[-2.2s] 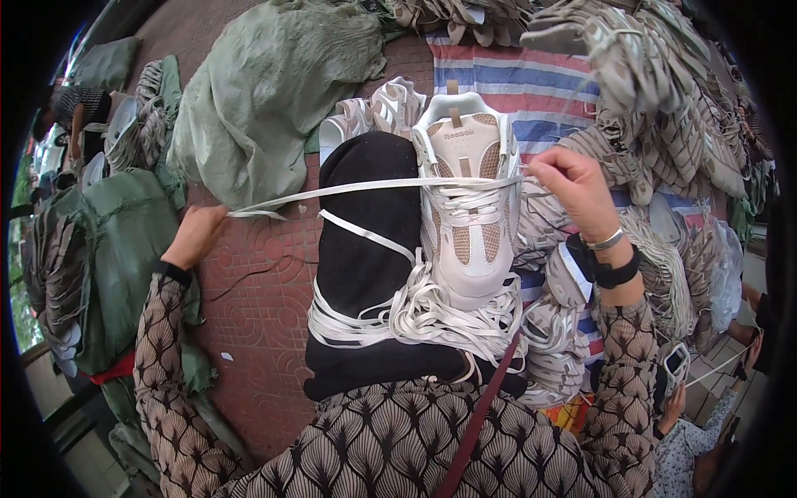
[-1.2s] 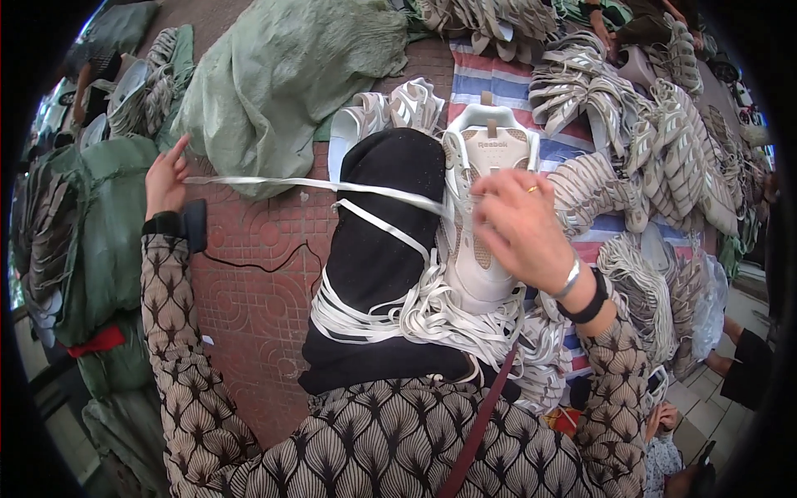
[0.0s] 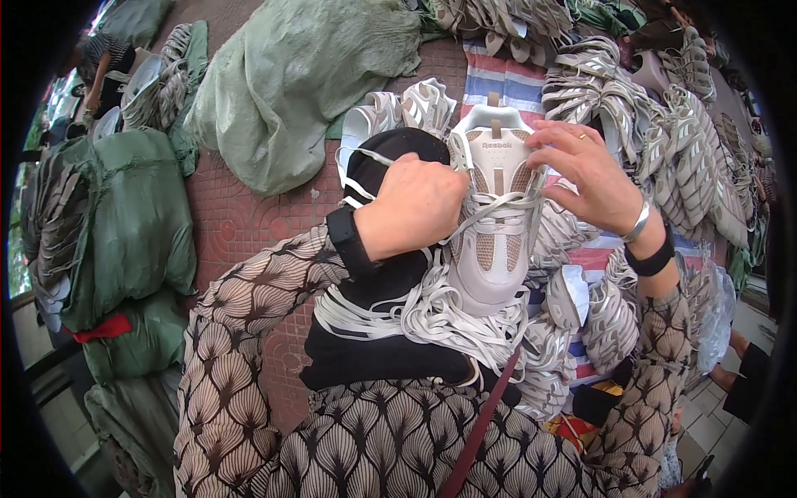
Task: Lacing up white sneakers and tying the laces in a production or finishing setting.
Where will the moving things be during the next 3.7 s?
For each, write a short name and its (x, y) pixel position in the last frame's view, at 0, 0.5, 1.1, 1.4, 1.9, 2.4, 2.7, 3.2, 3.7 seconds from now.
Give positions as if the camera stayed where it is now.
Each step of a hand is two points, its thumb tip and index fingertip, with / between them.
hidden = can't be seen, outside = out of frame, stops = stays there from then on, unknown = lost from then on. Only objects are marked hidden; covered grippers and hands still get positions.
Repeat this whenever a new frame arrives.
white flat shoelace: (496, 207) (492, 212) (498, 207) (493, 204) (496, 202) (500, 201) (507, 199) (519, 206) (501, 196)
left hand: (456, 198)/(442, 198) (473, 194)/(457, 186) (530, 54)/(514, 43) outside (500, 80)/(495, 76) (469, 194)/(461, 180) (487, 195)/(491, 178) (517, 182)/(527, 166) (508, 148)/(496, 160)
right hand: (551, 186)/(539, 163) (530, 209)/(535, 203) (530, 19)/(522, 32) outside (588, 13)/(577, 20) (588, 22)/(577, 32) (584, 13)/(566, 22) outside/(554, 7) outside

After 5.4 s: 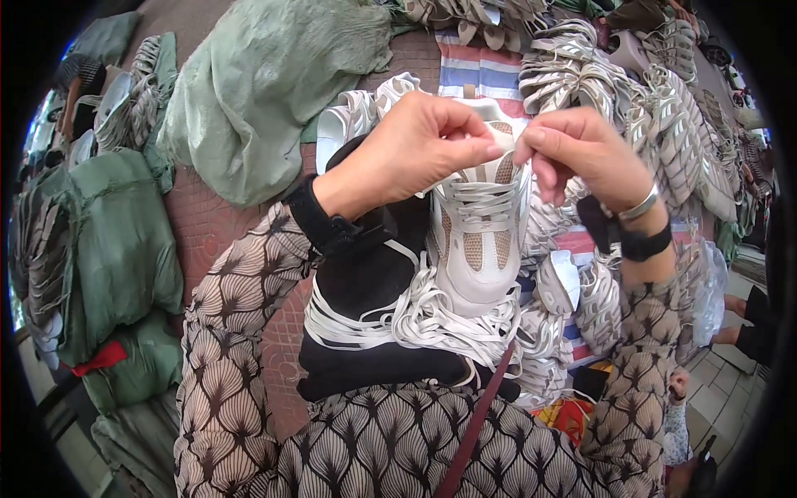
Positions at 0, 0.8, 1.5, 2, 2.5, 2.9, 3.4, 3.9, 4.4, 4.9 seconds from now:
white flat shoelace: (483, 193) (467, 192) (472, 197) (471, 188) (479, 190) (477, 187) (475, 188) (485, 187) (489, 187) (491, 198)
left hand: (493, 150)/(485, 155) (443, 168)/(438, 166) (472, 170)/(457, 168) (457, 98)/(459, 87) (490, 121)/(508, 121) (502, 116)/(503, 114) (461, 95)/(459, 89) (226, 121)/(183, 140) (243, 170)/(229, 206) (507, 181)/(478, 186)
right hand: (522, 137)/(514, 166) (509, 177)/(478, 175) (502, 187)/(492, 168) (525, 166)/(524, 165) (576, 147)/(578, 147) (539, 157)/(547, 160) (670, 247)/(673, 246) (586, 138)/(579, 132) (616, 67)/(571, 22) (584, 193)/(579, 184)

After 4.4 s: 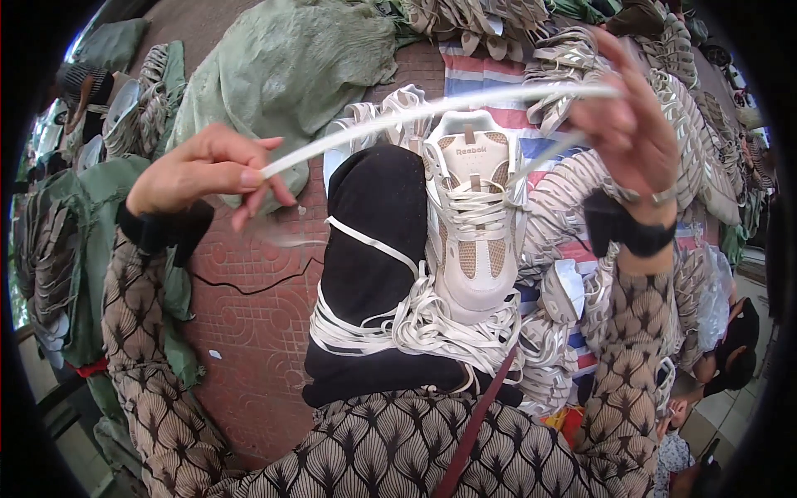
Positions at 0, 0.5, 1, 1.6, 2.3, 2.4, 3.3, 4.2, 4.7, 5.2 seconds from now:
left hand: (253, 183)/(241, 215) (501, 191)/(474, 197) (489, 198)/(456, 194) (457, 179)/(454, 171) (455, 178)/(449, 173) (454, 177)/(447, 172) (463, 177)/(460, 172) (446, 182)/(438, 175) (156, 235)/(148, 239) (140, 221)/(148, 219)
right hand: (602, 75)/(558, 34) (582, 200)/(577, 192) (500, 175)/(493, 181) (499, 179)/(507, 177) (493, 176)/(492, 173) (492, 176)/(489, 174) (491, 174)/(493, 171) (519, 212)/(522, 203) (519, 202)/(524, 193) (631, 214)/(630, 205)

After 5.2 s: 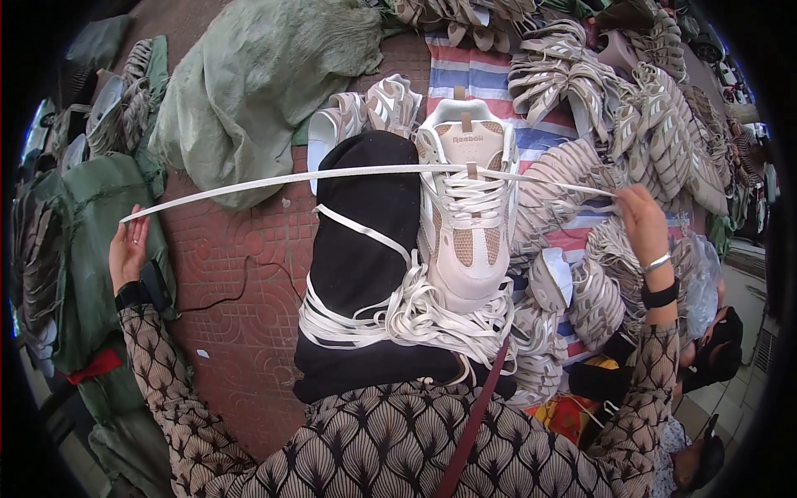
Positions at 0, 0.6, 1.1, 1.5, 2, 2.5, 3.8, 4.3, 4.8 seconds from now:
left hand: (121, 220)/(129, 218) (140, 229)/(148, 229) (278, 130)/(295, 129) (417, 164)/(408, 170) (426, 181)/(412, 186) (431, 179)/(416, 184) (531, 20)/(534, 35) (471, 13)/(463, 9) (483, 114)/(461, 108)
right hand: (624, 205)/(622, 196) (676, 238)/(676, 231) (541, 184)/(525, 148) (521, 182)/(504, 163) (520, 177)/(511, 164) (516, 175)/(507, 158) outside (566, 8)/(545, 4) outside

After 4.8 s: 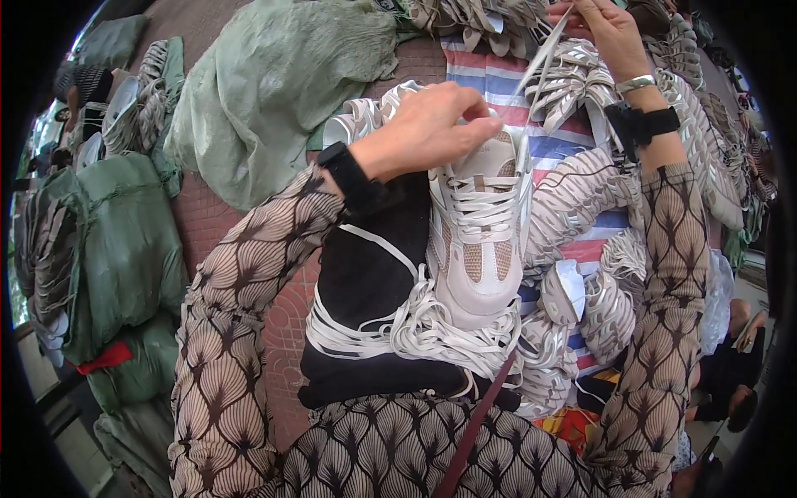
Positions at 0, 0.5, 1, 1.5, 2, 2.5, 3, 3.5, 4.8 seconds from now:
left hand: (496, 125)/(474, 118) (497, 123)/(484, 114) (458, 199)/(454, 190) (447, 180)/(448, 175) (437, 193)/(435, 182) (431, 207)/(430, 201) (422, 205)/(422, 195) (468, 153)/(464, 137) (312, 112)/(296, 113)
right hand: outside (614, 19)/(605, 28) (489, 159)/(489, 150) (501, 166)/(496, 153) (499, 164)/(497, 156) (488, 166)/(492, 159) (491, 155)/(495, 151) outside/(616, 1) (659, 116)/(646, 107)

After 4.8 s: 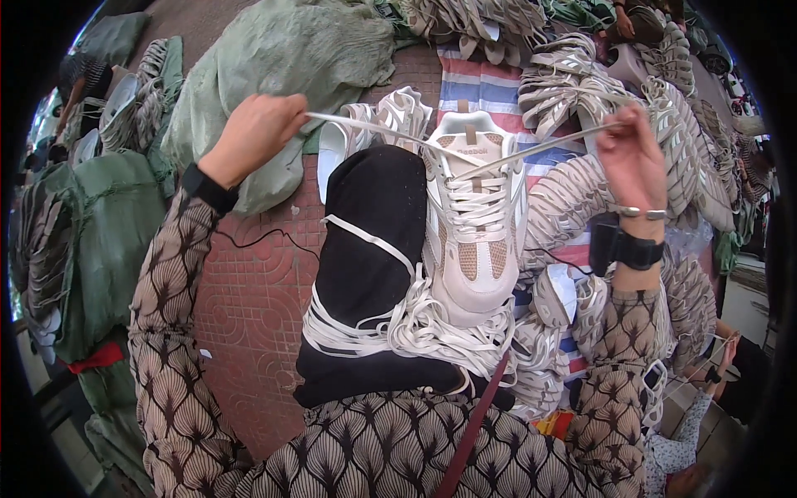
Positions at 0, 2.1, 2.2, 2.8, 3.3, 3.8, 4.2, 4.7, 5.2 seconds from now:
white flat shoelace: (476, 190) (472, 196) (472, 197) (468, 200) (475, 198) (473, 200) (455, 191) (468, 191) (470, 192)
left hand: (306, 116)/(290, 117) (434, 181)/(425, 169) (435, 176)/(434, 159) (484, 89)/(475, 96) (535, 17)/(541, 34) (511, 38)/(526, 39) (447, 12)/(455, 21) (288, 144)/(304, 144) (372, 157)/(379, 164)
right hand: (643, 117)/(631, 110) (512, 170)/(503, 146) (512, 169)/(504, 144) (498, 61)/(498, 75) outside (500, 92)/(478, 98) (605, 47)/(581, 36) (645, 144)/(632, 132) (527, 175)/(524, 188)

